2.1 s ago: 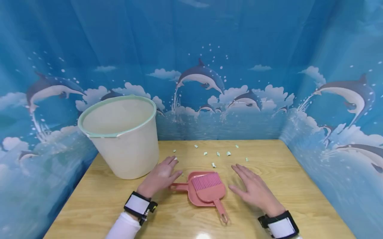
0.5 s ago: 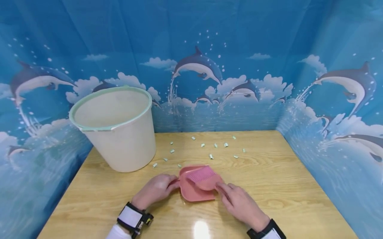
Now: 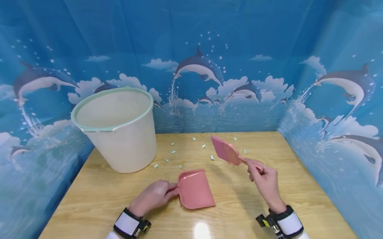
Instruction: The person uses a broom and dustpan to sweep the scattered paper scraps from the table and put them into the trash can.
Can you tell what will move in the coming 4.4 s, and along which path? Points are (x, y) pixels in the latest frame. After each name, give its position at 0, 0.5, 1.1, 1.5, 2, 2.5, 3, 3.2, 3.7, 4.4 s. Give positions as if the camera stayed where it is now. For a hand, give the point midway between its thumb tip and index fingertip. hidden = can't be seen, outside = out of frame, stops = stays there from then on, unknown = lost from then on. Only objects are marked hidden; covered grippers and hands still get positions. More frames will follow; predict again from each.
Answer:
pink hand brush: (229, 153) (259, 144) (255, 151) (246, 158) (238, 157) (236, 165) (237, 157) (234, 161) (225, 172) (231, 165)
pale green paper scrap: (245, 151) (245, 151) (245, 151) (235, 159) (233, 161) (228, 169) (223, 171) stops
pale green paper scrap: (237, 158) (237, 158) (237, 158) (233, 160) (231, 160) (225, 171) (226, 171) (226, 171) (223, 175) (218, 179)
right hand: (246, 162) (268, 139) (258, 149) (249, 155) (241, 155) (238, 160) (236, 156) (233, 162) (224, 172) (230, 165)

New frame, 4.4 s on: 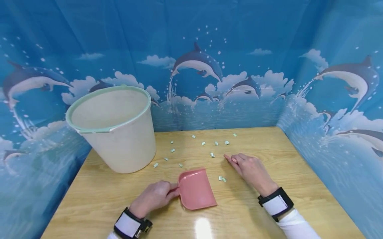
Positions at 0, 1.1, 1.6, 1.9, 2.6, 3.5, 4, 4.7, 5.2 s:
pink hand brush: (232, 163) (236, 166) (227, 172) (217, 177) (202, 182) (220, 158) (222, 170) (223, 170) (213, 180)
pale green paper scrap: (224, 180) (224, 180) (219, 180) (208, 185) (193, 196) stops
pale green paper scrap: (220, 178) (220, 178) (220, 178) (208, 182) (191, 194) stops
pale green paper scrap: (212, 155) (212, 155) (212, 155) (212, 155) (212, 155) (213, 163) (214, 176) (214, 178) (205, 183)
right hand: (231, 163) (234, 156) (225, 160) (217, 162) (210, 163) (222, 160) (227, 169) (223, 168) (211, 170)

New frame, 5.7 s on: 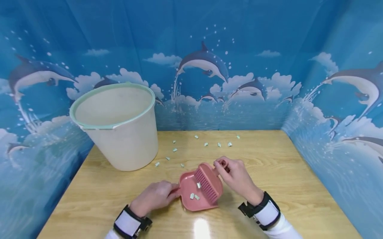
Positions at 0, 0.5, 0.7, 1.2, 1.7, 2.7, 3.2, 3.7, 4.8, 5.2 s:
pink hand brush: (210, 181) (223, 178) (220, 174) (227, 164) (218, 183) (237, 139) (245, 135) (243, 156) (219, 184) (219, 186)
pale green paper scrap: (199, 185) (215, 183) (213, 178) (210, 180) (206, 182) (185, 192) stops
pale green paper scrap: (238, 137) (238, 137) (238, 137) (238, 137) (238, 137) (238, 136) (237, 136) (234, 157) (204, 185) (205, 184)
right hand: (214, 166) (217, 169) (216, 169) (227, 160) (214, 174) (237, 141) (246, 137) (242, 155) (219, 172) (215, 182)

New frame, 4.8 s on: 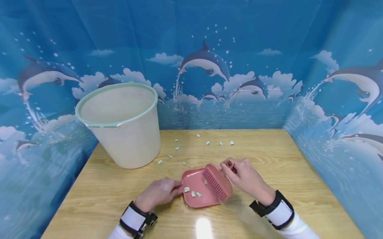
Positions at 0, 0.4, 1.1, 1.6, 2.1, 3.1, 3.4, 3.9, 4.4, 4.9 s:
pink hand brush: (220, 181) (220, 183) (239, 143) (239, 141) (235, 157) (224, 170) (217, 175) (204, 184) (191, 159) (214, 163)
pale green paper scrap: (206, 182) (206, 182) (197, 190) (197, 190) (197, 190) (197, 190) (197, 190) hidden hidden hidden
pale green paper scrap: (232, 143) (232, 143) (232, 143) (230, 143) (226, 159) (218, 177) (210, 182) (194, 193) hidden hidden
pale green paper scrap: (184, 163) (184, 163) (184, 163) (184, 163) (184, 163) (184, 163) (184, 163) (184, 163) (195, 166) (207, 169)
right hand: (220, 169) (217, 179) (240, 138) (241, 142) (238, 157) (224, 167) (216, 168) (207, 169) (196, 163) (220, 167)

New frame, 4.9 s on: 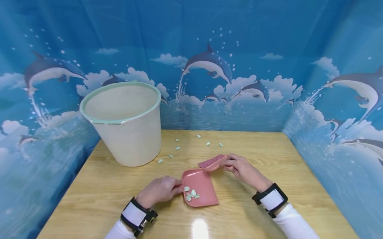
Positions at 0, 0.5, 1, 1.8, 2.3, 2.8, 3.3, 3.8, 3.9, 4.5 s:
pink dustpan: (199, 188) (198, 187) (199, 187) (199, 187) (199, 188) (197, 188) (189, 188) (178, 179) (177, 178) (166, 156)
pink hand brush: (215, 163) (227, 164) (228, 169) (214, 181) (211, 184) (205, 182) (225, 181) (237, 188) (237, 188) (231, 188)
pale green paper scrap: (187, 189) (187, 189) (187, 189) (187, 189) (187, 189) (185, 190) (177, 190) (165, 182) (164, 181) (154, 161)
pale green paper scrap: (208, 169) (221, 172) (221, 172) (206, 186) (204, 188) hidden hidden hidden hidden hidden
left hand: (183, 189) (182, 189) (183, 188) (182, 190) (182, 189) (181, 190) (172, 192) (161, 183) (160, 181) (150, 165)
right hand: (220, 167) (235, 167) (225, 168) (215, 171) (208, 174) (209, 168) (242, 169) (256, 176) (256, 176) (250, 176)

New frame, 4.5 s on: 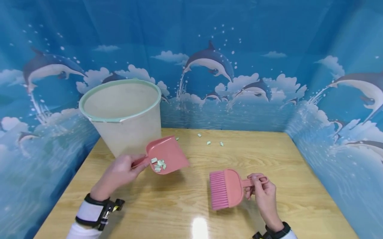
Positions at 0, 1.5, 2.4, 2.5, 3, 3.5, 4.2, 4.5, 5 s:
pink dustpan: (166, 155) (163, 131) (156, 116) (153, 114) (143, 104) (131, 98) (124, 99) stops
pale green paper scrap: (154, 160) (149, 137) (140, 123) (138, 120) (129, 110) (119, 104) hidden hidden hidden
left hand: (150, 163) (143, 139) (133, 124) (131, 121) (122, 110) (112, 102) (105, 103) stops

